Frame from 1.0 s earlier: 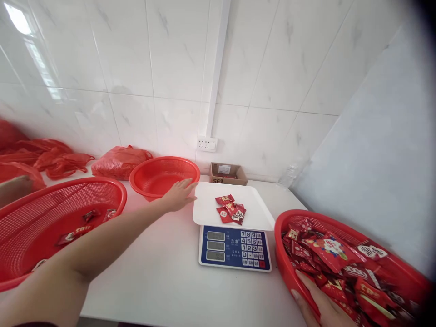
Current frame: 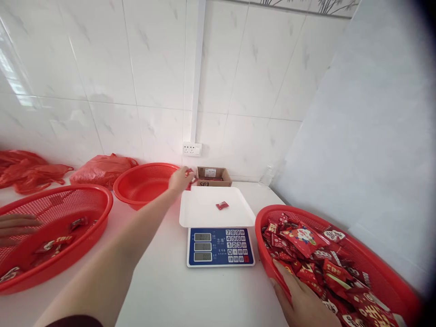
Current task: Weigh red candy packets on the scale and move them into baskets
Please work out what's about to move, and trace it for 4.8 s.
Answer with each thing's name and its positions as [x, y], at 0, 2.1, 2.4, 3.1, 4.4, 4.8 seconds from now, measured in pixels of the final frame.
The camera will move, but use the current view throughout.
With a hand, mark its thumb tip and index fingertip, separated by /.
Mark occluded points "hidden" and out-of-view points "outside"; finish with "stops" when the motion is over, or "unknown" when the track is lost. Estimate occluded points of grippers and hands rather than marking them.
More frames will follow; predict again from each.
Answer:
handful of red candy packets: [191, 177] [150, 195] stops
red polka-dot candy packet: hidden hidden hidden hidden [305, 254] [316, 263]
left hand: [193, 173]/[190, 174] [178, 223]/[180, 218] stops

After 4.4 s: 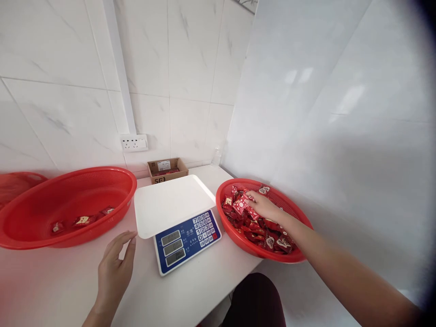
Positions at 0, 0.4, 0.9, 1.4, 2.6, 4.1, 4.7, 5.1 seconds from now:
red polka-dot candy packet: [240, 205] [242, 210] [187, 200] [172, 206] stops
red polka-dot candy packet: [253, 213] [261, 217] [204, 202] [199, 189] [188, 203] stops
dark red candy packet: hidden hidden hidden hidden hidden [239, 194] [202, 192] [172, 195]
dark red candy packet with white label: hidden hidden hidden hidden hidden [244, 203] [207, 198] [203, 196]
right hand: [246, 199]/[242, 198] [248, 204]/[246, 206] [197, 188]/[196, 191] [198, 186]/[196, 177] [232, 218]/[223, 210] [241, 193]/[235, 187] [202, 192]/[198, 187] [201, 191]/[197, 184]

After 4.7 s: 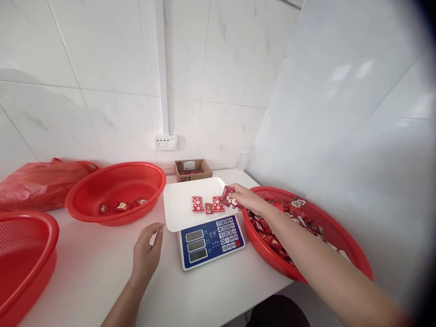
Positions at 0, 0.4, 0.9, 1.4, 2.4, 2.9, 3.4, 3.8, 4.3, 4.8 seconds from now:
dark red candy packet: [228, 194] [198, 194] stops
dark red candy packet with white label: [234, 202] [229, 199] [236, 199] [223, 202] [219, 199] stops
right hand: [228, 195]/[224, 189] [227, 194]/[223, 187] [236, 200]/[233, 191] [224, 202]/[217, 200] [228, 201]/[222, 194] [272, 244]/[259, 234] unknown

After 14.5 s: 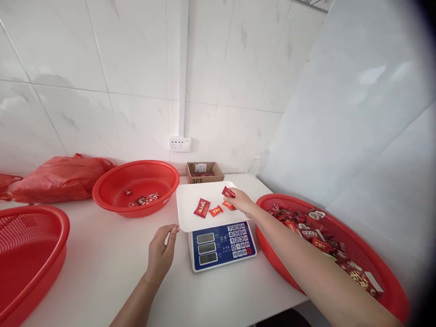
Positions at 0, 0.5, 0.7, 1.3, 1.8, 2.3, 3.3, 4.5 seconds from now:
red square candy packet: [229, 193] [240, 192] [262, 197] hidden hidden hidden hidden hidden
plain red candy packet: hidden hidden hidden hidden hidden hidden [230, 194] [217, 197]
red and white candy packet: hidden hidden hidden [321, 215] [321, 215] [331, 214] [244, 183] hidden
right hand: [223, 198]/[224, 196] [237, 198]/[236, 193] [258, 204]/[255, 200] [298, 238]/[291, 232] [303, 239]/[298, 231] [317, 217]/[312, 215] [239, 188]/[238, 191] [289, 226]/[292, 232]

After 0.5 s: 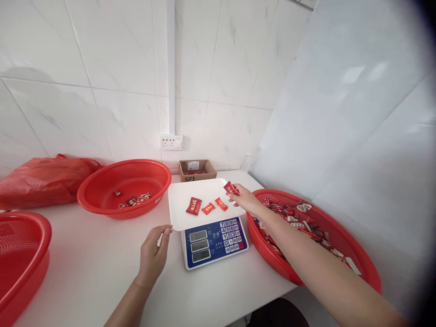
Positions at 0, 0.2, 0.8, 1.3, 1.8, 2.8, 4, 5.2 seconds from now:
red square candy packet: [232, 189] [252, 193] hidden hidden hidden hidden hidden hidden
plain red candy packet: hidden hidden hidden hidden hidden [222, 191] [209, 194] [209, 194]
red and white candy packet: hidden hidden [307, 207] [307, 207] [316, 206] [234, 180] hidden [232, 184]
right hand: [228, 195]/[227, 190] [248, 200]/[245, 196] [286, 231]/[280, 225] [291, 231]/[287, 224] [304, 210]/[299, 207] [230, 185]/[229, 188] [279, 219]/[281, 225] [226, 187]/[224, 187]

